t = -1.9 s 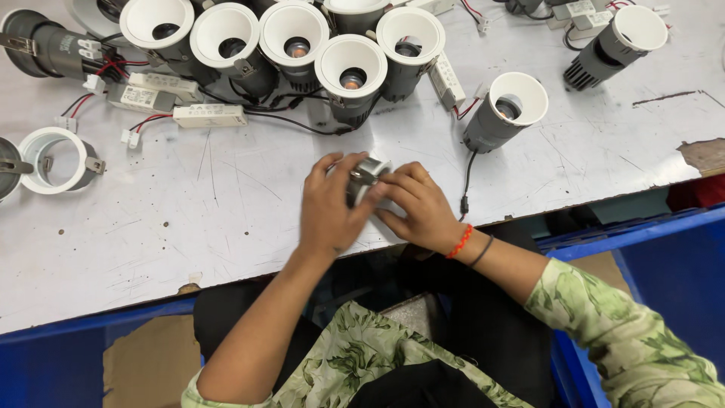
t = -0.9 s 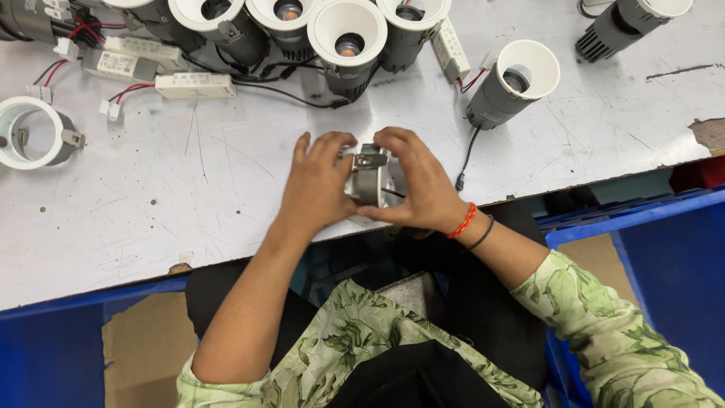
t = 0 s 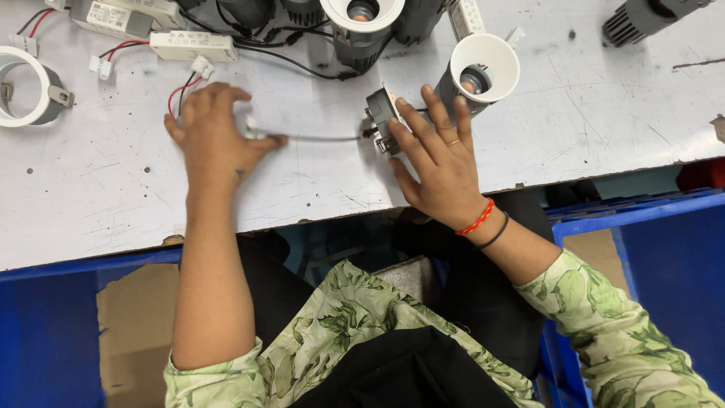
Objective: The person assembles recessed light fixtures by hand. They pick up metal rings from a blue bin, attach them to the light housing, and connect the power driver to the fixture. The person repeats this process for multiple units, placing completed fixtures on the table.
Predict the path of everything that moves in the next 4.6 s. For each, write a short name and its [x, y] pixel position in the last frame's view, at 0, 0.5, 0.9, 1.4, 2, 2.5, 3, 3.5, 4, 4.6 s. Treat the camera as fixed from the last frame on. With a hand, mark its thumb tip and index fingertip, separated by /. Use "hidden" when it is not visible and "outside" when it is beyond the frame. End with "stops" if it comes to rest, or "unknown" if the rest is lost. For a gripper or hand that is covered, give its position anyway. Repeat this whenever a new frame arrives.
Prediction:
white trim ring with metal spring clips: [384, 121] [386, 113] [389, 127] [389, 133] [389, 128] [360, 109] [402, 134] [378, 137] [379, 133] [343, 105]
grey light housing with white reflector: [476, 77] [475, 76] [466, 85] [416, 121] [404, 120] [364, 115] [404, 127] [381, 134] [382, 134] [359, 120]
grey and white LED driver with wires: [244, 125] [219, 134] stops
left hand: [286, 144]/[245, 96] [386, 182]/[359, 82] [401, 159]/[379, 88] [412, 164]/[379, 95] [424, 172]/[381, 87] [384, 145]/[350, 79] [418, 171]/[345, 72] [406, 161]/[322, 67] [410, 162]/[325, 62] [376, 113]/[287, 47]
right hand: [397, 157]/[392, 122] [436, 112]/[473, 80] [451, 119]/[479, 107] [403, 161]/[427, 141] [408, 164]/[421, 137] [402, 177]/[425, 83] [386, 190]/[382, 134] [372, 196]/[377, 134] [374, 192]/[382, 135] [352, 175]/[370, 105]

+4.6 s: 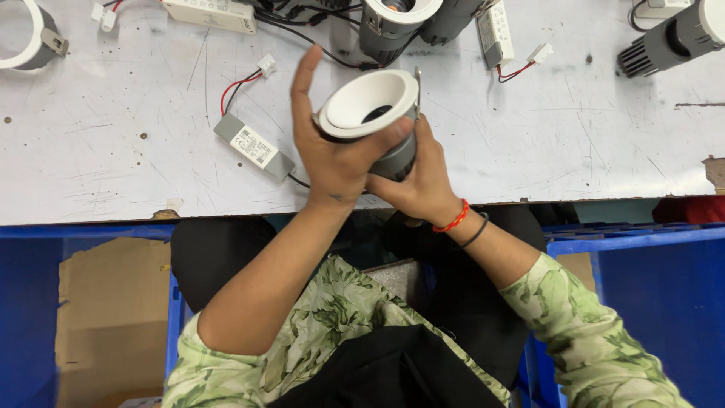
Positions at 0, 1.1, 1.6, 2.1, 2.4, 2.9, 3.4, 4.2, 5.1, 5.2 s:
white trim ring with metal spring clips: [368, 111] [397, 136] [386, 124] [386, 122] [387, 119] [376, 127] [386, 126] [458, 86] [446, 60] [445, 58]
grey light housing with white reflector: [379, 127] [391, 130] [380, 97] [381, 97] [381, 94] [370, 102] [376, 102] [445, 89] [437, 71] [437, 69]
grey and white LED driver with wires: [254, 146] [254, 146] [254, 146] [254, 146] [254, 146] [254, 146] [254, 146] [254, 146] [212, 113] [210, 112]
left hand: [400, 124]/[321, 48] [405, 178]/[396, 85] [378, 132]/[378, 106] [377, 134]/[374, 120] [378, 131]/[375, 119] [365, 161]/[343, 99] [375, 146]/[373, 101] [327, 116]/[309, 98] [259, 133]/[254, 104] [253, 132]/[242, 100]
right hand: [363, 177]/[389, 112] [427, 132]/[423, 113] [411, 131]/[416, 112] [416, 129]/[420, 116] [416, 127]/[420, 115] [416, 130]/[417, 108] [405, 134]/[416, 112] [486, 92]/[487, 94] [445, 120]/[462, 85] [445, 120]/[462, 84]

